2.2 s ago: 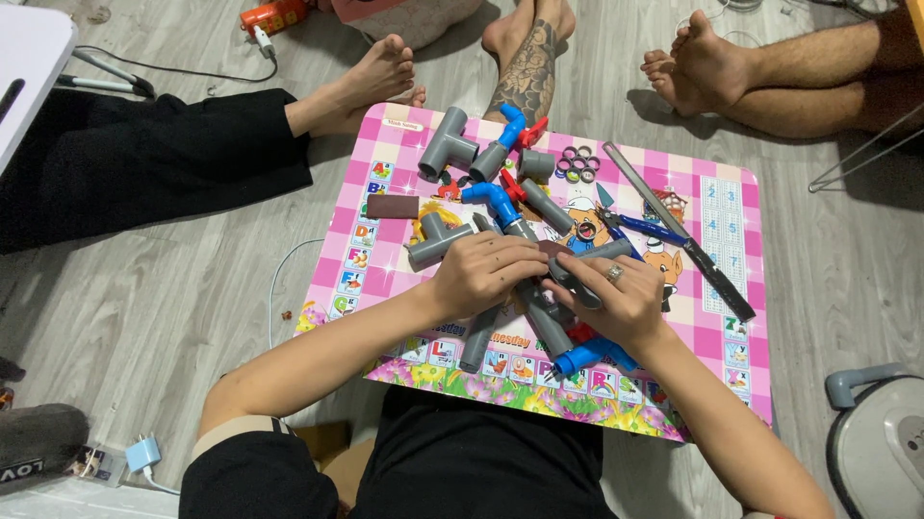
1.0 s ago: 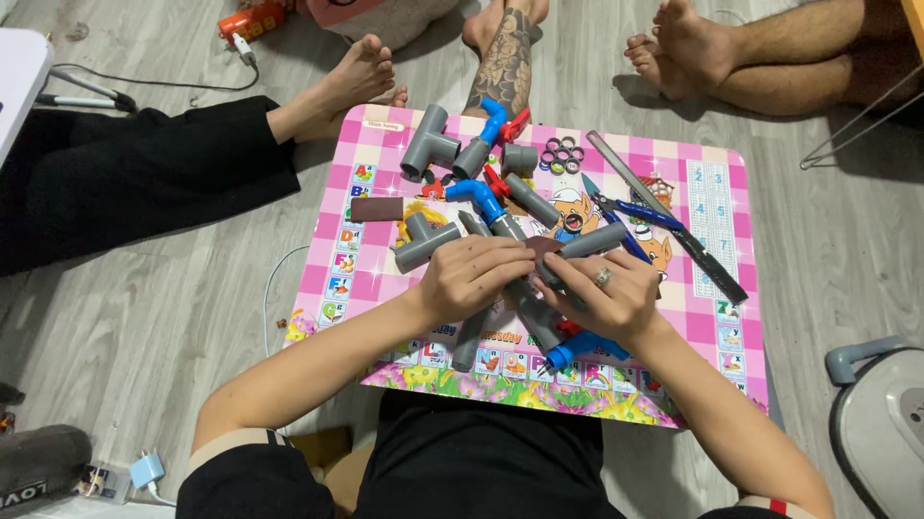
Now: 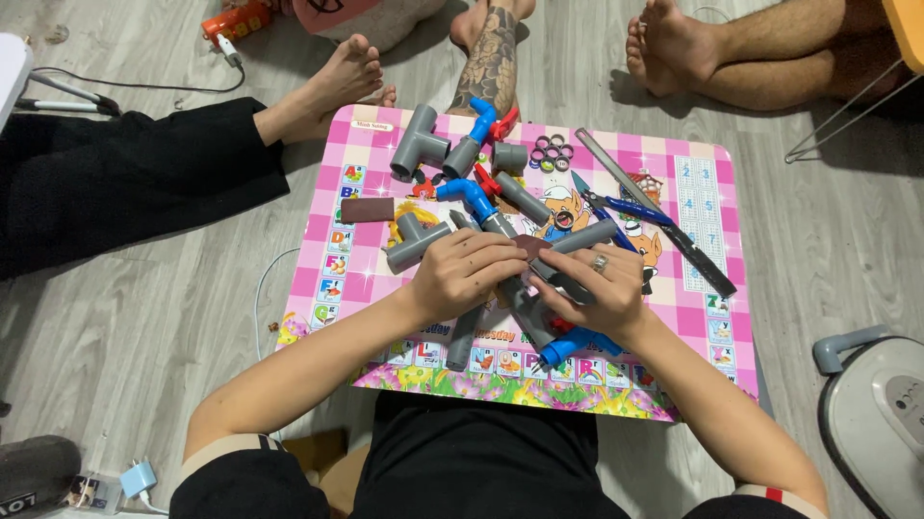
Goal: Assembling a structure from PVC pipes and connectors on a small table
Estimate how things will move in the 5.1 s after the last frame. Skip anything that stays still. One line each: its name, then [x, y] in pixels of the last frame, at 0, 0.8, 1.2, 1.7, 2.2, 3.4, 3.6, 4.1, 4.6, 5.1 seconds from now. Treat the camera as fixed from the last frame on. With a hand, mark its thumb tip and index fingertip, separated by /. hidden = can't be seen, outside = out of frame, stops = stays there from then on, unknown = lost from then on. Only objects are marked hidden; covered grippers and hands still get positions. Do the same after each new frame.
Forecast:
short gray PVC pipe with angled cut: [560, 280] [552, 284] [552, 282] [555, 291] [553, 284] [569, 257] [559, 272] [556, 276] [554, 285] [553, 276]
left hand: [511, 265]/[528, 266] [512, 284]/[532, 280] [509, 295]/[529, 284] [511, 300]/[528, 290] [521, 304]/[532, 297] [503, 267]/[522, 258] [508, 252]/[521, 245] [510, 270]/[527, 265] [510, 298]/[531, 285] [513, 294]/[533, 284]
right hand: [534, 274]/[535, 252] [534, 279]/[531, 256] [533, 278]/[534, 254] [532, 284]/[531, 262] [535, 275]/[531, 252] [551, 255]/[556, 233] [537, 273]/[544, 251] [535, 275]/[539, 253] [535, 280]/[539, 256] [547, 269]/[551, 246]

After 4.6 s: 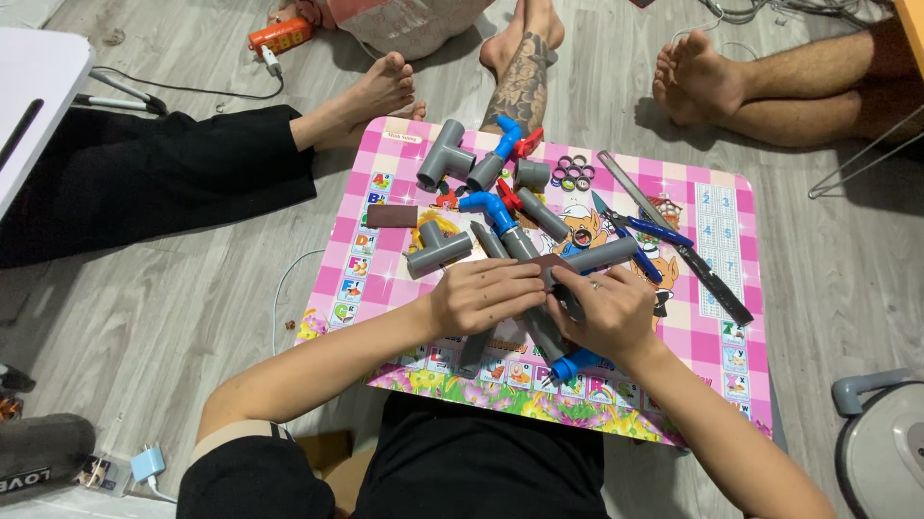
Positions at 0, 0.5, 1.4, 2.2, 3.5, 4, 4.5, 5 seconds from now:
folded maroon sandpaper: [546, 270] [545, 270] [532, 241] [537, 262] [545, 262] stops
short gray PVC pipe with angled cut: [569, 298] [568, 291] [598, 264] [602, 253] [540, 235] [515, 274] stops
left hand: [526, 307]/[547, 295] [529, 303]/[549, 295] [522, 242]/[528, 225] [528, 249]/[539, 223] [526, 246]/[526, 243] [532, 268]/[533, 273] [539, 272]/[537, 278] [536, 274]/[535, 281]
right hand: [550, 293]/[555, 269] [562, 284]/[568, 261] [575, 266]/[590, 244] [583, 260]/[595, 239] [560, 279]/[565, 267] [553, 284]/[547, 263] stops

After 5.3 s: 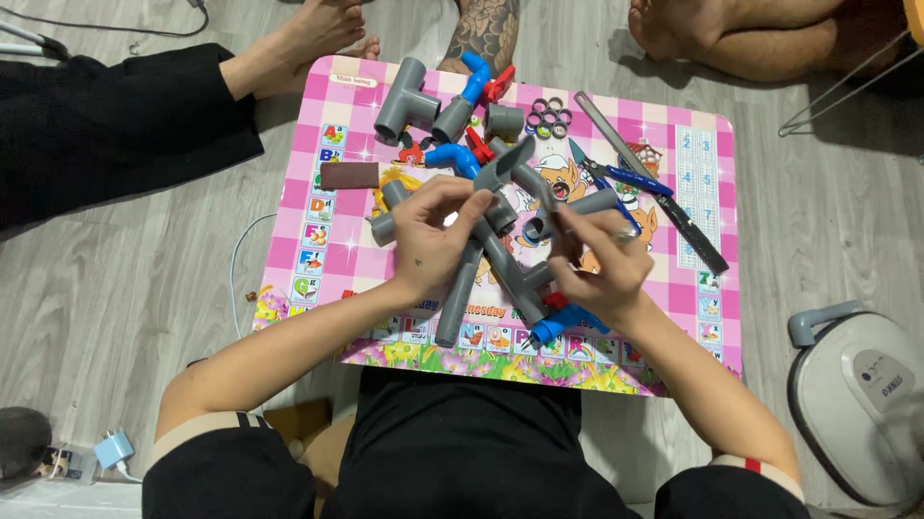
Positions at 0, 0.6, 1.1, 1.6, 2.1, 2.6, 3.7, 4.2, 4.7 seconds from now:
folded maroon sandpaper: [557, 222] [540, 222] [525, 229] [548, 212] [543, 215] [536, 216] [536, 213] [534, 222] [530, 222]
short gray PVC pipe with angled cut: [501, 169] [520, 205] [507, 197] [524, 209] [522, 208] [520, 201] [511, 198] [496, 202] [502, 203]
left hand: [485, 192]/[486, 193] [517, 233]/[502, 183] [514, 219]/[508, 173] [521, 241]/[515, 196] [519, 235]/[513, 191] [517, 230]/[510, 185] [512, 224]/[500, 174] stops
right hand: [564, 234]/[559, 209] [557, 232]/[547, 218] [548, 239]/[527, 226] [557, 243]/[541, 209] [546, 243]/[535, 217] [550, 239]/[528, 217] [543, 221]/[534, 200] [536, 227]/[536, 220] [534, 231]/[529, 220]

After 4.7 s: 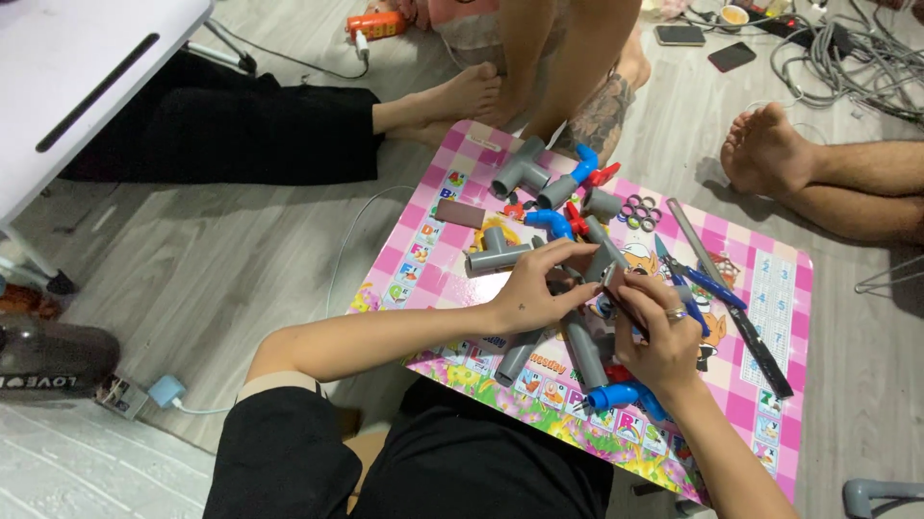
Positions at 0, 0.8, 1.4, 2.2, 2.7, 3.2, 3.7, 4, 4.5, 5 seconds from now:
short gray PVC pipe with angled cut: [598, 267] [603, 275] [608, 290] stops
left hand: [598, 283]/[602, 244] [602, 292]/[613, 255] [613, 308]/[621, 265] [610, 318]/[614, 273] stops
right hand: [619, 299]/[620, 287] [616, 312]/[615, 293] [620, 309]/[619, 293] [603, 312]/[616, 285] stops

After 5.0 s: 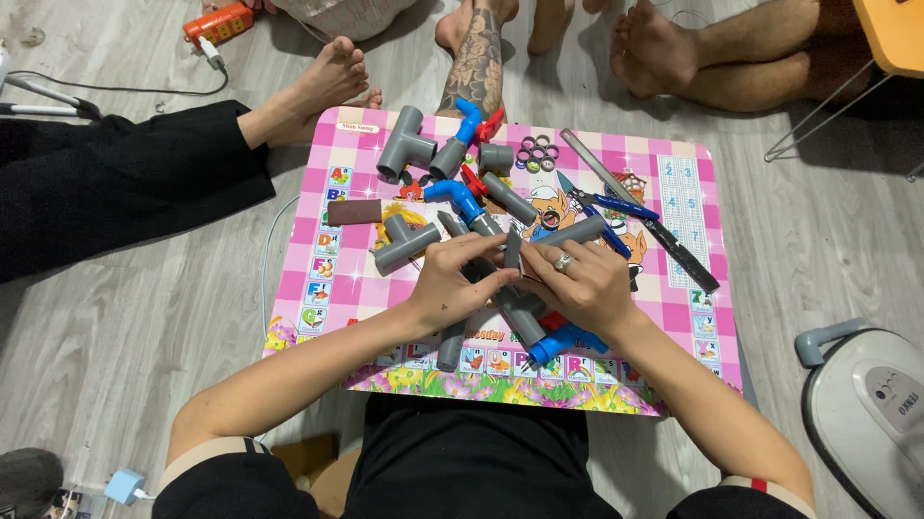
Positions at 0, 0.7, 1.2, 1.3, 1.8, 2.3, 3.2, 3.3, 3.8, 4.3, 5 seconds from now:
short gray PVC pipe with angled cut: [513, 251] [512, 252] [511, 252] [511, 252] [510, 250] [511, 251] [510, 250] [506, 250] [506, 273] [498, 267] [514, 290]
left hand: [519, 271]/[512, 234] [518, 275]/[514, 231] [517, 274]/[512, 233] [516, 274]/[512, 234] [517, 275]/[510, 233] [517, 274]/[510, 232] [518, 274]/[510, 228] [515, 273]/[507, 219] [521, 271]/[523, 225] [517, 269]/[521, 214] [517, 281]/[531, 239]

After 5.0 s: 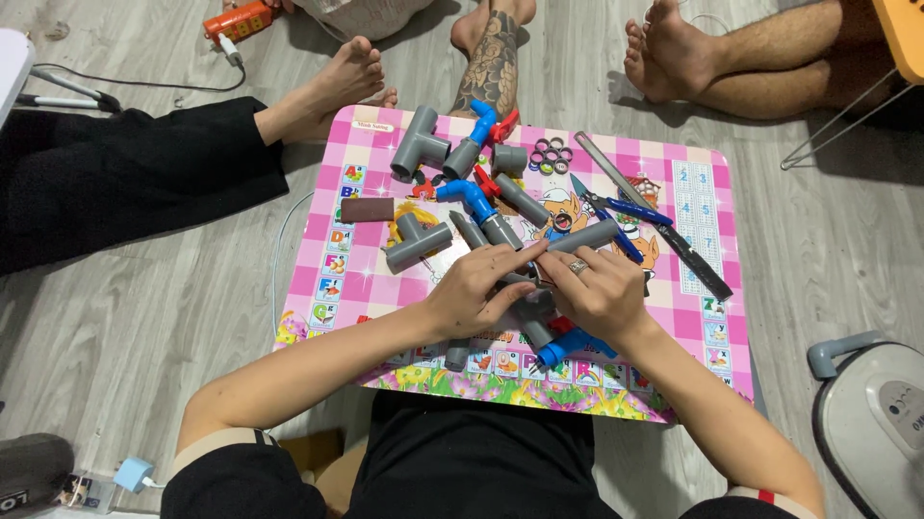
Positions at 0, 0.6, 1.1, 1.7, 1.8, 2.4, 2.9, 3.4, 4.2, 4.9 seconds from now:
short gray PVC pipe with angled cut: [525, 293] [527, 272] [523, 274] [525, 266] [525, 267] [522, 270] [522, 272] [516, 274] [514, 273] [513, 266]
right hand: [547, 272]/[543, 259] [547, 262]/[559, 253] [547, 265]/[550, 246] [549, 265]/[553, 243] [548, 265]/[552, 244] [549, 259]/[547, 250] [552, 266]/[546, 248] [545, 267]/[539, 245] stops

